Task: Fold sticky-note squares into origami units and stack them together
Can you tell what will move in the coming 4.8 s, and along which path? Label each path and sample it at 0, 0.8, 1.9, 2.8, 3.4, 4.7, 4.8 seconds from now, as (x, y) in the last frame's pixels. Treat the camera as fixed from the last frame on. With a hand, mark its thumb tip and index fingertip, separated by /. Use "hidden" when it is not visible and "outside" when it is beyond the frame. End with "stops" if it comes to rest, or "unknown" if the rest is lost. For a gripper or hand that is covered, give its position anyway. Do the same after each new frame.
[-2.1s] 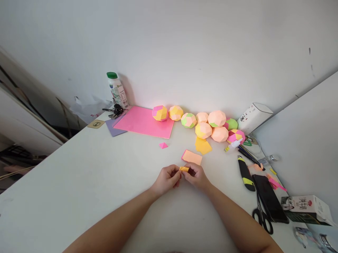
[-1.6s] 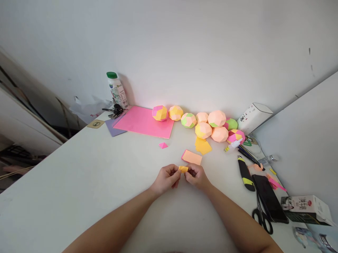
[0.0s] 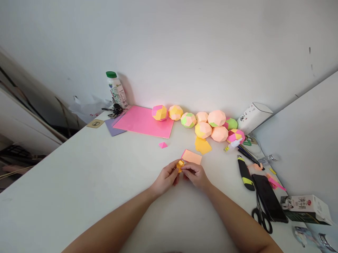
left hand: (180, 168)/(183, 161) (183, 172)/(183, 160) (181, 170)/(184, 163) (181, 168)/(177, 171) (180, 165)/(177, 171) (182, 169)/(186, 167) (181, 169)/(185, 165)
right hand: (184, 170)/(181, 171) (182, 173)/(183, 173) (183, 172)/(184, 174) (184, 173)/(186, 166) (185, 171)/(180, 169) (186, 168)/(188, 165) (185, 169)/(187, 165)

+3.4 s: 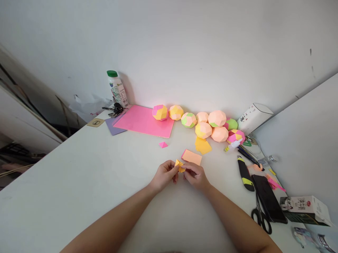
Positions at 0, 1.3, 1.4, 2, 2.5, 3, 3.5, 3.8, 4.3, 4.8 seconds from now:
left hand: (180, 165)/(177, 170) (182, 168)/(186, 167) (181, 169)/(185, 165) (181, 173)/(183, 163) (178, 168)/(181, 163) (177, 163)/(180, 167) (181, 167)/(179, 170) (179, 164)/(178, 169) stops
right hand: (185, 171)/(180, 169) (186, 168)/(188, 165) (185, 169)/(187, 165) (185, 173)/(186, 175) (185, 171)/(183, 167) (185, 168)/(183, 167) (184, 169)/(182, 170) (185, 169)/(183, 169) (186, 167)/(185, 168) (186, 167)/(186, 167)

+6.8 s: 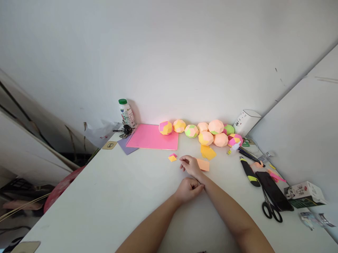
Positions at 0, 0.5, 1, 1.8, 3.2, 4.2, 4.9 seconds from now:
peach sticky-note square: (203, 165) (199, 165) (199, 165) (210, 161) (199, 171) stops
left hand: (201, 186)/(191, 190) (202, 182)/(192, 187) (203, 181)/(192, 187) (203, 180)/(191, 186) (193, 168)/(196, 176) (197, 171)/(197, 174) (198, 171)/(198, 174)
right hand: (182, 161)/(179, 160) (201, 170)/(199, 167) (202, 169)/(199, 167) (216, 162)/(211, 163) (198, 174)/(198, 178) (199, 171)/(199, 173) (199, 172)/(199, 176)

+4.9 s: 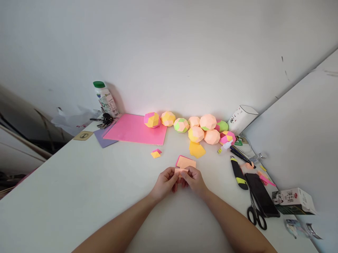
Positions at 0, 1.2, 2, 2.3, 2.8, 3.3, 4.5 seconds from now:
left hand: (180, 171)/(181, 174) (180, 172)/(180, 176) (181, 173)/(178, 181) (182, 174)/(178, 181) (181, 172)/(178, 179) (182, 174)/(178, 180) (179, 173)/(176, 178)
right hand: (183, 172)/(183, 176) (183, 172)/(184, 177) (183, 172)/(185, 177) (183, 172)/(185, 178) (179, 177)/(180, 178) (182, 178)/(186, 180) (185, 171)/(188, 176)

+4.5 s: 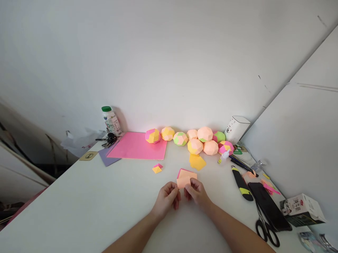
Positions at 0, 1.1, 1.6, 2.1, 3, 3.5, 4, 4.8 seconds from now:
left hand: (179, 186)/(177, 192) (177, 181)/(179, 188) (177, 180)/(179, 186) (177, 180)/(178, 188) (179, 184)/(181, 184) (181, 185)/(182, 185) (181, 185)/(182, 191) (182, 186)/(180, 193)
right hand: (185, 184)/(189, 189) (185, 188)/(186, 186) (181, 191)/(179, 190) (181, 191)/(181, 189) (182, 186)/(181, 190) (184, 182)/(186, 191) stops

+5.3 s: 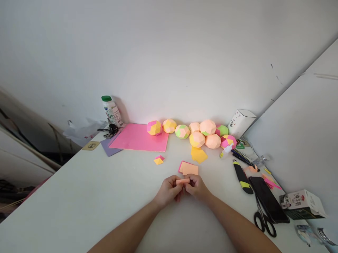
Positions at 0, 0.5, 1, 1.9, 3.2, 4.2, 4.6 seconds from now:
left hand: (184, 184)/(181, 187) (181, 180)/(181, 183) (180, 179)/(177, 183) (181, 177)/(184, 178) (183, 182)/(186, 176) (184, 180)/(188, 180) (185, 183)/(188, 184)
right hand: (184, 185)/(186, 186) (185, 180)/(185, 180) (188, 180)/(189, 184) (187, 178)/(185, 180) (184, 183)/(184, 186) stops

